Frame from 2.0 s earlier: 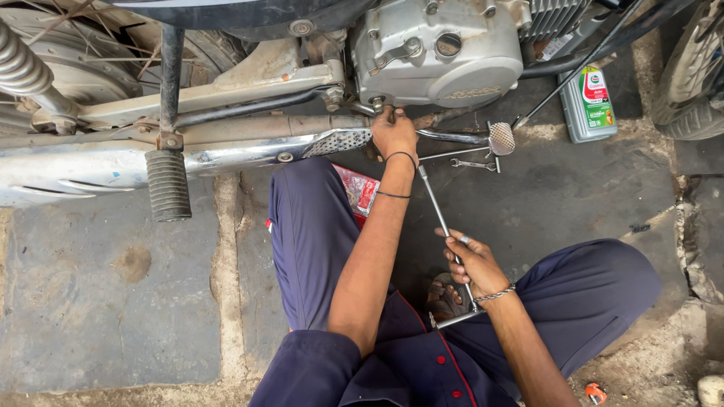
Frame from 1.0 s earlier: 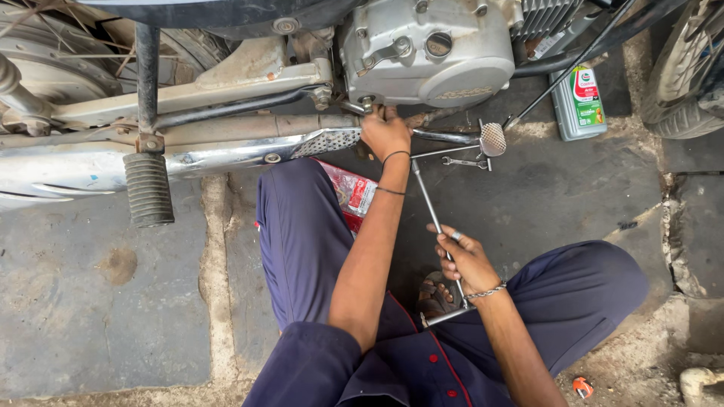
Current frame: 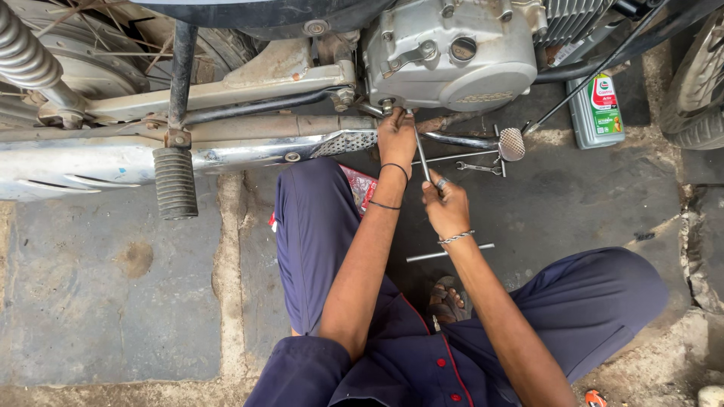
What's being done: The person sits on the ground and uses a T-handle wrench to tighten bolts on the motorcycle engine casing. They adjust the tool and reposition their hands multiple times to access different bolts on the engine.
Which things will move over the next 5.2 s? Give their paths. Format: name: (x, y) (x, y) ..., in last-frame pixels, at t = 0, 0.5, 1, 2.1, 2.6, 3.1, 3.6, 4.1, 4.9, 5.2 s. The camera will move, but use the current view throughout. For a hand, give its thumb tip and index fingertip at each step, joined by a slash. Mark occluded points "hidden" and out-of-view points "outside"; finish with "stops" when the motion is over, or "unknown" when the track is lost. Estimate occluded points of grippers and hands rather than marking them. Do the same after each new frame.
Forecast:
long steel T-handle wrench: (428, 177) (418, 187) (417, 186) (415, 184) (414, 186) (418, 184) (414, 183) stops
left hand: (410, 115)/(413, 103) (409, 131)/(405, 126) (415, 164)/(416, 168) (418, 153)/(409, 166) (422, 151)/(413, 167) (417, 150)/(414, 160) (424, 149)/(416, 163) (414, 149)/(418, 157) (417, 144)/(417, 155) (416, 135)/(419, 140)
right hand: (424, 183)/(425, 167) (417, 182)/(406, 180) (420, 187)/(409, 193) (413, 187)/(408, 191) (413, 186)/(409, 191) (412, 186)/(407, 187) (411, 187)/(407, 189) (412, 186)/(407, 188) (426, 219)/(404, 215) (425, 226)/(406, 216)

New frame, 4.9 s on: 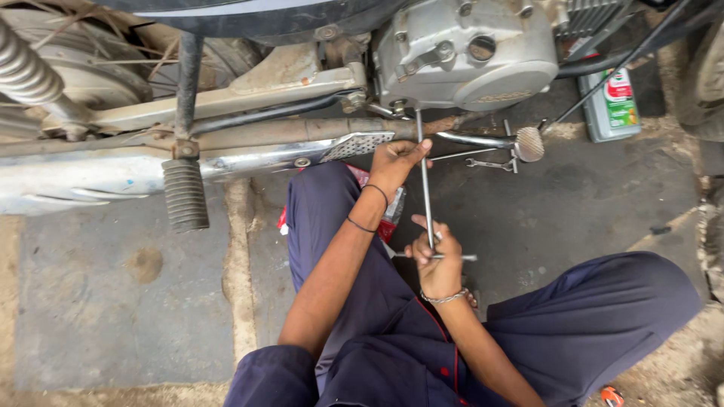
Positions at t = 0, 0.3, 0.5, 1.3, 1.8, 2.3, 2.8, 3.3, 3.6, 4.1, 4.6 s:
long steel T-handle wrench: (425, 184) (422, 184) (426, 184) (418, 187) (422, 182) (422, 182) (452, 212) (558, 216) (531, 228) (511, 239) (473, 238)
steel engine bolt: hidden hidden hidden hidden hidden hidden hidden hidden (394, 172) (414, 159) (428, 144)
left hand: (429, 145)/(428, 155) (428, 135)/(431, 139) (430, 134)/(429, 131) (422, 132)/(422, 140) (420, 179)/(437, 202) (427, 186)/(432, 207) (417, 214)/(422, 203) (431, 187)/(437, 200) (405, 165)/(433, 172) (420, 150)/(455, 168) (440, 147)/(444, 135)
right hand: (441, 222)/(417, 217) (439, 229)/(419, 218) (446, 231)/(422, 220) (412, 231)/(424, 206) (413, 235)/(430, 208) (413, 232)/(426, 208) (473, 265)/(476, 246) (601, 276)/(596, 252) (581, 279)/(574, 257) (558, 281)/(554, 259) (497, 296)/(501, 276)

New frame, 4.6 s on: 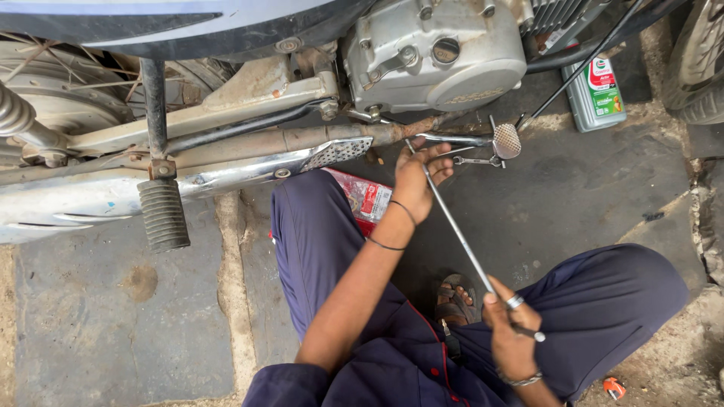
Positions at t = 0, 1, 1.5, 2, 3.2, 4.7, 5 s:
long steel T-handle wrench: (460, 237) (479, 203) (477, 196) (475, 194) (480, 187) (477, 179) (475, 178)
left hand: (422, 148)/(427, 136) (474, 103)/(480, 92) (463, 104)/(467, 95) (459, 103)/(462, 94) (469, 94)/(473, 88) (469, 105)/(477, 97) (473, 178)/(476, 179)
right hand: (487, 295)/(490, 274) (489, 248)/(475, 232) (490, 247)/(476, 231) (478, 248)/(479, 231) (479, 236)/(484, 220) (472, 217)/(477, 201) (492, 210)/(472, 199)

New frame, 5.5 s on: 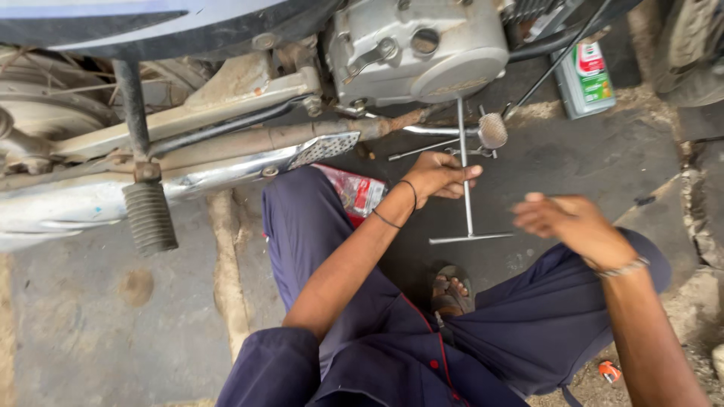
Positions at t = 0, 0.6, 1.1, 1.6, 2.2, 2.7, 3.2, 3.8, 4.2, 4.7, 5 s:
left hand: (475, 171)/(467, 177) (467, 161)/(461, 165) (453, 156)/(463, 153) (454, 149)/(465, 152) (459, 146)/(469, 148) (459, 145)/(468, 156) (463, 149)/(470, 159) (461, 146)/(468, 157) (466, 143)/(456, 158) (469, 149)/(459, 163) (428, 173)/(472, 188)
right hand: (527, 201)/(513, 216) (460, 194)/(450, 200) (458, 188)/(447, 192) (457, 184)/(447, 186) (460, 181)/(451, 185) (460, 177)/(451, 184) (462, 176)/(454, 182) (464, 174)/(457, 181) (466, 171)/(457, 177) stops

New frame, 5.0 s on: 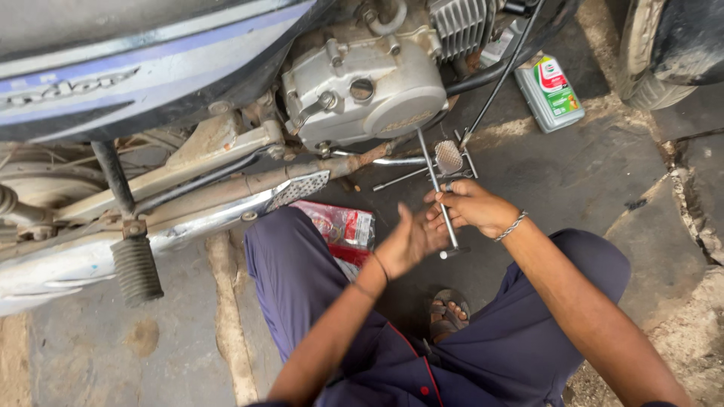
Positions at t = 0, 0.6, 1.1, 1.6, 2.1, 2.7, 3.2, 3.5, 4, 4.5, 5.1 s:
long steel T-handle wrench: (438, 190) (435, 190) (439, 188) (440, 190) (437, 194) (450, 247) (433, 255) (448, 235) (442, 232) (466, 215) (491, 228)
clear and red parts packet: (338, 223) (338, 223) (338, 223) (338, 223) (338, 223) (338, 223) (302, 249) stops
red parts packet: (348, 253) (348, 253) (348, 253) (348, 253) (348, 253) (311, 249) (270, 262) (280, 275) (280, 275) hidden hidden
white plastic bag: (347, 269) (347, 269) (347, 269) (347, 269) (347, 269) (300, 279) (231, 291) stops
pair of steel bolts: hidden hidden hidden hidden hidden hidden (357, 226) (359, 222) (362, 227) (364, 234) (393, 220)
left hand: (400, 202)/(446, 212) (453, 252)/(458, 260) (473, 247)/(455, 266) (477, 250)/(449, 268) (457, 263)/(442, 268) (371, 283)/(367, 258) (293, 292)/(288, 288) (368, 224)/(356, 216) (374, 221)/(371, 219) (375, 228)/(381, 224) (411, 234)/(405, 219)
right hand: (439, 194)/(429, 201) (436, 194)/(423, 200) (441, 186)/(424, 191) (441, 187)/(424, 190) (438, 203)/(427, 211) (452, 252)/(457, 251) (436, 259)/(444, 261) (451, 240)/(460, 241) (447, 237)/(454, 242) (469, 218)/(473, 219) (500, 235)/(495, 234)

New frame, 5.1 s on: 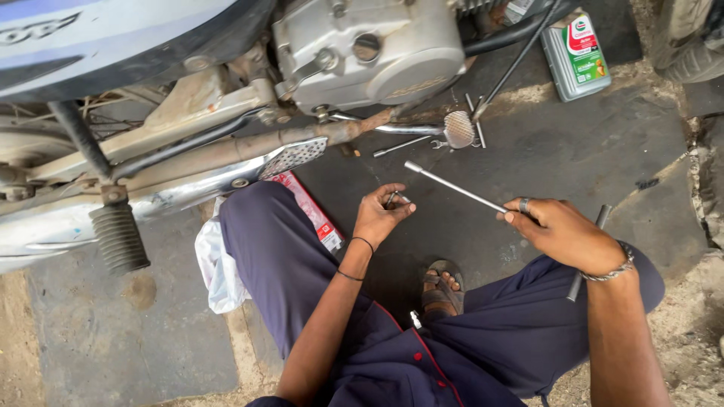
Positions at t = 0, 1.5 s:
long steel T-handle wrench: (498, 208) (529, 178)
pair of steel bolts: (395, 198) (523, 62)
left hand: (412, 207)/(406, 191) (448, 79)/(471, 90)
right hand: (507, 217)/(501, 214) (542, 203)/(534, 191)

